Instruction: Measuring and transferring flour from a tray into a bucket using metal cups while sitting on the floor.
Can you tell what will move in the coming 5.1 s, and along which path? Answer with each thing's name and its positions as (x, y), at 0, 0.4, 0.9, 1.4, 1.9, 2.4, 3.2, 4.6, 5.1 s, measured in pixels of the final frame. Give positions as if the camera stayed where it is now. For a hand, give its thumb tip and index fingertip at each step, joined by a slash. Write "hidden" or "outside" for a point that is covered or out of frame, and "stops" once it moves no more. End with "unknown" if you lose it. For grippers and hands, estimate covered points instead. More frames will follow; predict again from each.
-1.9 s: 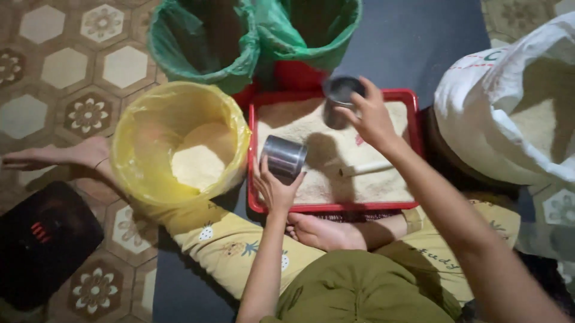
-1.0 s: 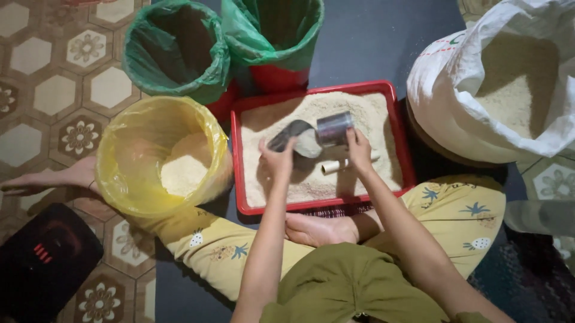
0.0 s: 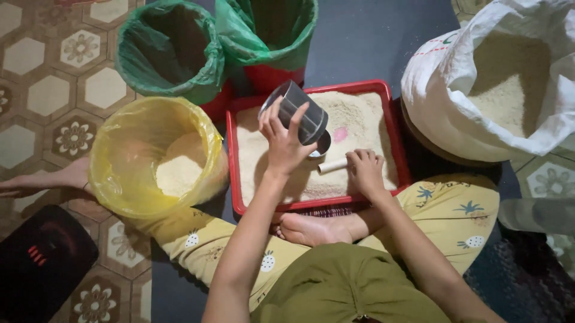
wide ribbed metal cup: (296, 113) (273, 126) (263, 159) (258, 163) (258, 163) (258, 163) (258, 163) (258, 163) (266, 157)
smooth metal measuring cup: (320, 144) (320, 144) (320, 144) (322, 141) (293, 147) (96, 238) (89, 167) (280, 186) (381, 118)
short white plastic pipe: (344, 163) (348, 157) (314, 133) (339, 163) stops
left hand: (314, 138)/(306, 105) (295, 138)/(256, 113) (286, 168)/(254, 149) (332, 158)/(309, 131) (313, 156)/(271, 130) (138, 230)/(63, 221) (115, 189)/(98, 124) (306, 180)/(271, 144) (287, 163)/(248, 137)
right hand: (347, 169)/(346, 156) (350, 162)/(348, 151) (323, 140)/(315, 129) (355, 178)/(355, 160) (354, 180)/(355, 167) (350, 182)/(353, 169) (349, 181)/(352, 169) (315, 187)/(320, 152) (373, 131)/(376, 132)

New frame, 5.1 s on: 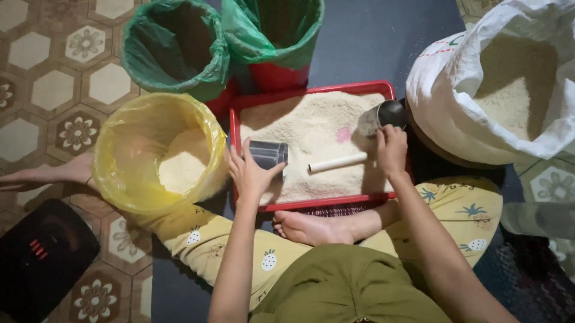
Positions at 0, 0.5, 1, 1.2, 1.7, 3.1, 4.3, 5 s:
wide ribbed metal cup: (267, 156) (290, 139) (295, 146) (274, 148) (298, 141) (294, 106) (265, 154) (263, 163)
smooth metal measuring cup: (383, 119) (345, 132) (340, 134) (345, 125) (341, 132) (321, 139) (321, 139) (314, 137)
short white plastic pipe: (338, 162) (338, 162) (338, 162) (338, 162) (338, 162) (347, 161) (323, 159) (337, 165)
left hand: (288, 163)/(250, 137) (315, 141)/(279, 122) (292, 141)/(263, 138) (289, 147)/(247, 137) (309, 141)/(272, 131) (315, 138)/(310, 98) (291, 161)/(259, 142) (332, 147)/(305, 119)
right hand: (375, 133)/(377, 134) (347, 138)/(349, 143) (356, 136)/(352, 141) (352, 127)/(351, 133) (354, 133)/(351, 138) (343, 168)/(342, 156) (328, 164)/(320, 154) (339, 183)/(338, 169)

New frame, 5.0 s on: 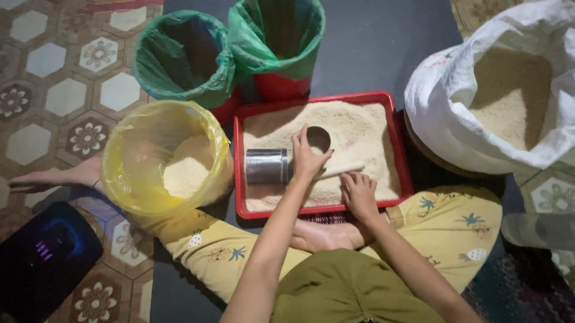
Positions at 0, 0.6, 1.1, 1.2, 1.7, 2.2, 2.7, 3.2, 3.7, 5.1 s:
wide ribbed metal cup: (266, 167) (266, 167) (266, 167) (266, 167) (266, 167) (266, 167) (270, 155) (300, 144) (283, 164) (294, 119)
smooth metal measuring cup: (315, 142) (108, 228) (159, 192) (154, 177) (145, 168) (307, 164) (370, 119) (348, 139) (335, 129) (331, 144)
left hand: (333, 153)/(308, 125) (133, 218)/(60, 217) (169, 211)/(158, 167) (165, 197)/(151, 154) (162, 185)/(136, 138) (325, 177)/(297, 133) (296, 165)/(259, 142) (322, 151)/(287, 128) (279, 164)/(249, 159) (318, 136)/(276, 101)
right hand: (340, 188)/(339, 174) (339, 190)/(340, 176) (339, 187)/(340, 175) (338, 188)/(339, 175) (338, 186)/(340, 174) (318, 184)/(319, 179) (363, 128)/(369, 129) (355, 139)/(355, 145) (331, 142)/(335, 143) (346, 175)/(343, 164)

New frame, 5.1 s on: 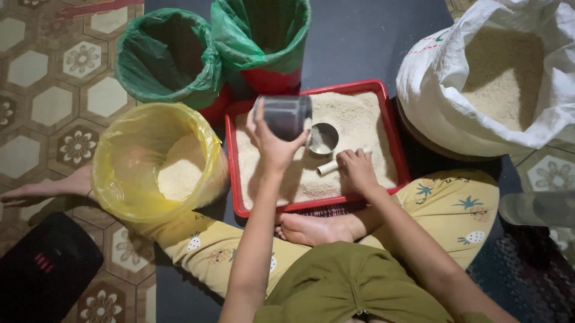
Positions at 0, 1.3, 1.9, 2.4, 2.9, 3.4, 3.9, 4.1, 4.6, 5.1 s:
wide ribbed metal cup: (283, 117) (265, 165) (265, 165) (265, 165) (265, 165) (265, 165) (264, 157) (265, 157) (289, 140) (286, 151)
smooth metal measuring cup: (322, 140) (321, 138) (199, 207) (114, 225) (119, 172) (175, 161) (343, 126) (361, 126) (345, 133) (332, 125)
short white plastic pipe: (343, 161) (332, 166) stops
left hand: (308, 133)/(263, 99) (337, 156)/(311, 120) (228, 216)/(176, 193) (142, 221)/(84, 193) (142, 191)/(99, 144) (201, 178)/(164, 119) (292, 160)/(260, 139) (291, 159)/(251, 142) (312, 143)/(277, 122) (272, 145)/(253, 147)
right hand: (340, 171)/(337, 159) (338, 177)/(336, 165) (339, 179)/(337, 171) (340, 181)/(338, 169) (339, 181)/(339, 169) (321, 173)/(325, 154) (343, 143)/(344, 140) (355, 131)/(362, 133) (351, 133)/(351, 140) (337, 132)/(336, 133)

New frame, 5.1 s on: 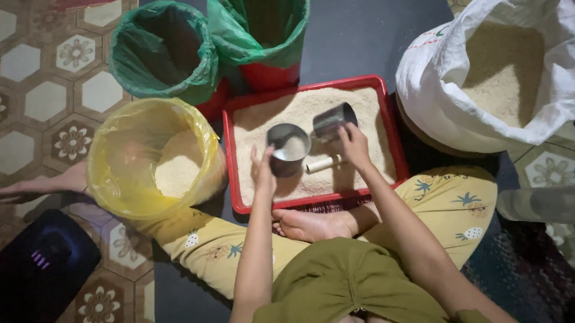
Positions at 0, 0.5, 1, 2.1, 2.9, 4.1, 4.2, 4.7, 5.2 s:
wide ribbed metal cup: (287, 148) (263, 172) (281, 123) (264, 154) (263, 160) stops
smooth metal measuring cup: (334, 122) (321, 138) (319, 137) (319, 137) (321, 136) (117, 223) (122, 218) (133, 171) (136, 170)
short white plastic pipe: (331, 161) (331, 161) (336, 163) (321, 136) (336, 163) stops
left hand: (273, 142)/(254, 144) (253, 171)/(229, 171) (303, 140)/(257, 102) (290, 159)/(261, 143) (332, 152)/(309, 121) (142, 209)/(72, 202) (151, 212)/(86, 186) (158, 187)/(120, 150) (157, 187)/(116, 150)
right hand: (339, 129)/(339, 131) (322, 154)/(322, 152) (329, 172)/(329, 165) (323, 140)/(318, 131) (343, 179)/(337, 161) (343, 179)/(343, 167) stops

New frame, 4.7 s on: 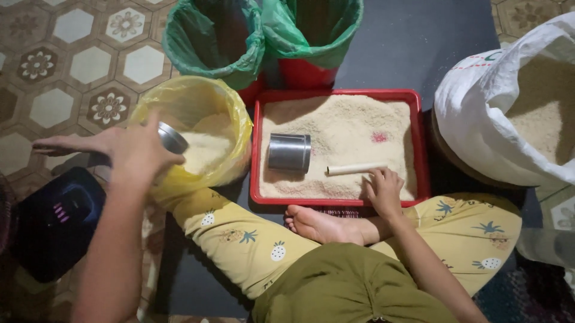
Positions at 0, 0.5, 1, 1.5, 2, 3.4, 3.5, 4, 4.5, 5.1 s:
wide ribbed metal cup: (289, 153) (289, 153) (289, 153) (293, 142) (321, 132) (309, 119) (316, 109) (341, 92) (300, 124) (295, 142)
smooth metal measuring cup: (170, 139) (171, 139) (334, 151) (377, 126) (370, 133) (351, 136) stops
short white plastic pipe: (356, 169) (356, 169) (356, 169) (356, 169) (356, 169) (371, 163) (370, 164) (371, 164) (361, 155) (342, 134)
left hand: (189, 159)/(159, 117) (186, 159)/(154, 117) (350, 173)/(332, 114) (321, 152)/(287, 124) (344, 141)/(314, 113) (326, 137)/(280, 98) (336, 135)/(300, 86) (348, 125)/(343, 78) (314, 133)/(276, 109) (312, 148)/(292, 130)
right hand: (365, 184)/(366, 171) (367, 184)/(367, 171) (336, 180)/(352, 135) (373, 131)/(378, 135) (378, 134)/(377, 138) (362, 163)/(365, 154) (367, 165)/(370, 156) (368, 168)/(366, 159) (365, 164)/(362, 152) (346, 139)/(341, 130)

